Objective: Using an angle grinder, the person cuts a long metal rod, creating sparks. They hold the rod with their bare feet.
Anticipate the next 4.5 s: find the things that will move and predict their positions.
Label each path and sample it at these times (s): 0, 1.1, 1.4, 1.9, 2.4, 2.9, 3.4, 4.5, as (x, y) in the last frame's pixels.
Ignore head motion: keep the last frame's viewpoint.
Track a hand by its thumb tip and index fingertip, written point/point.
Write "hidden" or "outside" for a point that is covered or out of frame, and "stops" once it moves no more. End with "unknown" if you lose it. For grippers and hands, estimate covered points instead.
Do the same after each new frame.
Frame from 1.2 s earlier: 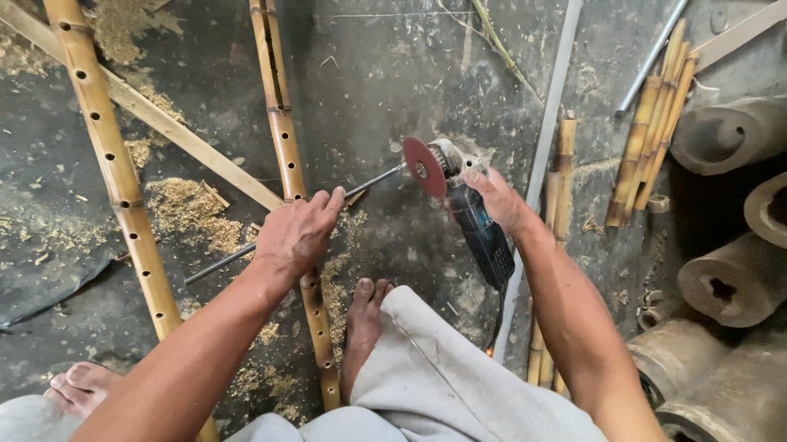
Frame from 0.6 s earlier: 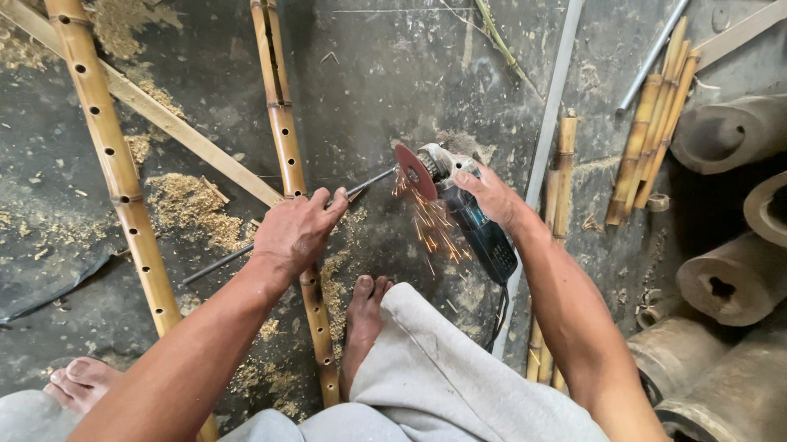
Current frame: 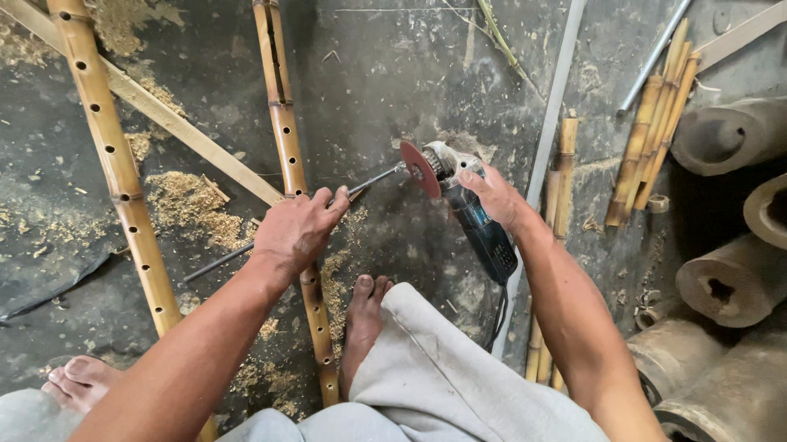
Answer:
angle grinder with red disc: (472, 216) (470, 218) (467, 219) (473, 224) (472, 227) (471, 226) (472, 228) (469, 182)
thin dark metal rod: (353, 190) (353, 192) (353, 200) (353, 203) (353, 202) (353, 202) (354, 202) (22, 125)
left hand: (323, 224)/(342, 202) (321, 227)/(342, 205) (321, 230)/(341, 207) (329, 226)/(335, 225) (331, 224)/(334, 227) (333, 226)/(335, 227) (332, 228)/(336, 223) (61, 162)/(49, 158)
right hand: (484, 185)/(473, 180) (461, 186)/(452, 180) (472, 189)/(463, 181) (469, 187)/(460, 182) (474, 198)/(466, 192) (473, 198)/(464, 196) (483, 194)/(471, 192) (461, 152)/(454, 169)

